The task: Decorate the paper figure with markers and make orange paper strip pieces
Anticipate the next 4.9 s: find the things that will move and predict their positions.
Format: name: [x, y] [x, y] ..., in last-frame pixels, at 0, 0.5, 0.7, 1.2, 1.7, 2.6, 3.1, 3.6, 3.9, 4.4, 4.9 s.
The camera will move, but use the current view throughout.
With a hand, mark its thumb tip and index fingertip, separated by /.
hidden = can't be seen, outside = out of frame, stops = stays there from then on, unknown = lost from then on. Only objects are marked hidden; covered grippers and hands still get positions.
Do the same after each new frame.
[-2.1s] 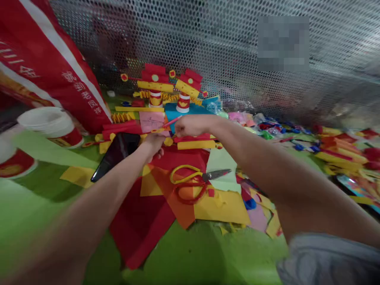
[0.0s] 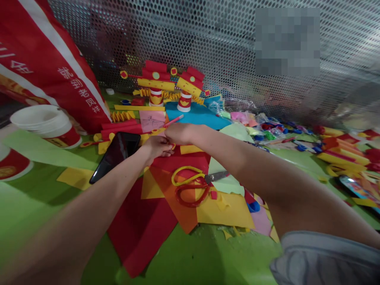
red and yellow paper figure head: [191, 149] [190, 149] [190, 149] [194, 147] [194, 147] [198, 144] [199, 143] [208, 135] [221, 143] [221, 173] [191, 146]
left hand: [174, 149]/[172, 146] [174, 149]/[172, 145] [175, 149]/[172, 145] [174, 148]/[172, 142] [175, 146]/[173, 143] [173, 143]/[172, 144] [168, 136]/[167, 134] [187, 149]/[186, 149] [198, 159]/[188, 149] [211, 189]/[206, 187] [186, 158]/[178, 165]
right hand: [171, 142]/[173, 145] [169, 142]/[170, 146] [170, 141]/[170, 144] [175, 144]/[177, 145] [173, 144]/[173, 145] [216, 147]/[218, 151] [212, 148]/[211, 150] [219, 146]/[219, 148] [228, 160]/[229, 161] [237, 198]/[220, 188] [242, 176]/[234, 170]

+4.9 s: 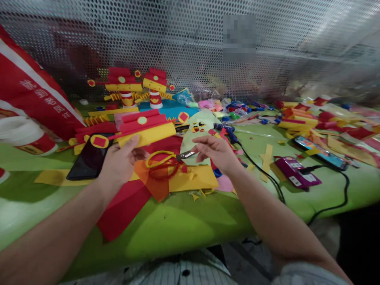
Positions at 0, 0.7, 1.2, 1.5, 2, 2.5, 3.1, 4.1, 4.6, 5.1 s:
red and yellow paper figure head: [144, 128] [127, 120] [146, 130] [151, 136] [141, 136] [159, 142] [170, 149] [170, 151] [170, 152] [153, 135]
white marker with black cap: hidden hidden hidden hidden [205, 96] [178, 164] [187, 174] [190, 180] [189, 170] [185, 194]
left hand: [142, 139]/[136, 145] [126, 132]/[132, 135] [145, 143]/[143, 150] [152, 149]/[148, 154] [141, 142]/[147, 144] [158, 152]/[164, 163] [169, 162]/[167, 178] [169, 163]/[167, 175] [172, 165]/[165, 177] [150, 148]/[160, 155]
right hand: [193, 146]/[191, 145] [220, 128]/[217, 134] [178, 135]/[179, 135] unknown

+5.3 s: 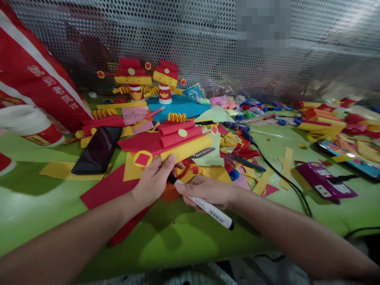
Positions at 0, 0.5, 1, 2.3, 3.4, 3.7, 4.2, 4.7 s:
red and yellow paper figure head: [185, 142] [171, 140] [181, 142] [185, 144] [181, 149] [188, 155] [186, 155] [190, 165]
white marker with black cap: [201, 203] [193, 187] [266, 156] [226, 161] [195, 172] [210, 154] [201, 174] [258, 144]
left hand: [175, 155]/[179, 169] [168, 149]/[167, 170] [172, 148]/[178, 155] [170, 151]/[172, 154] [171, 163]/[167, 171] [182, 175]/[185, 159] [190, 187]/[189, 165] [203, 225]/[179, 223]
right hand: [176, 182]/[194, 207] [179, 183]/[173, 169] [252, 153]/[238, 150] [210, 162]/[204, 160] [190, 174]/[179, 167] [202, 157]/[194, 149] [200, 174]/[188, 169] [252, 145]/[224, 152]

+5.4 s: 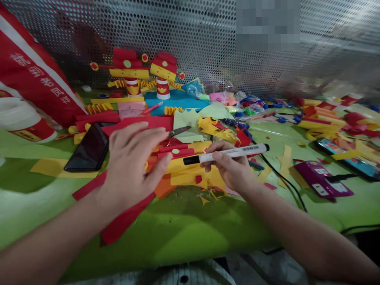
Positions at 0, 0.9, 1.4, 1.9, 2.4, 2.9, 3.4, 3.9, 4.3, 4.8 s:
white marker with black cap: [226, 154] [224, 165] [241, 156] [217, 159] [216, 162] [216, 165] [237, 152] [216, 162] stops
left hand: [170, 157]/[168, 137] [202, 182]/[185, 196] [203, 209]/[191, 198] [203, 215]/[191, 206] stops
right hand: [214, 154]/[209, 154] [213, 160]/[209, 170] [227, 155]/[216, 151] [198, 160]/[199, 161] [194, 163]/[198, 167] [195, 166]/[197, 169] [217, 151]/[216, 154] [195, 165]/[199, 168] stops

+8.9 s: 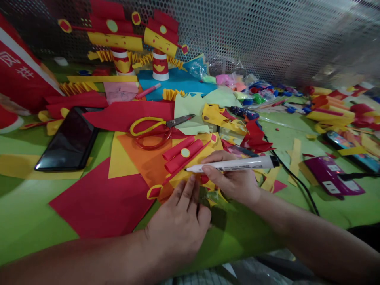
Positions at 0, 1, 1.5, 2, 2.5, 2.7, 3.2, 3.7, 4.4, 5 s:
red and yellow paper figure head: [188, 159] [188, 159] [188, 159] [188, 159] [188, 159] [187, 159] [185, 160] [172, 167] stops
white marker with black cap: [230, 165] [238, 165] [232, 166] [230, 168] [230, 168] [248, 152] [243, 143] [230, 155] [228, 166] [225, 167]
right hand: [202, 166]/[206, 167] [208, 166]/[209, 167] [203, 168]/[205, 168] [203, 169]/[205, 169] [202, 170]/[205, 170] [220, 152]/[218, 154] [228, 140]/[221, 143] [214, 152]/[209, 155] [199, 167]/[202, 167] [196, 172]/[197, 170]

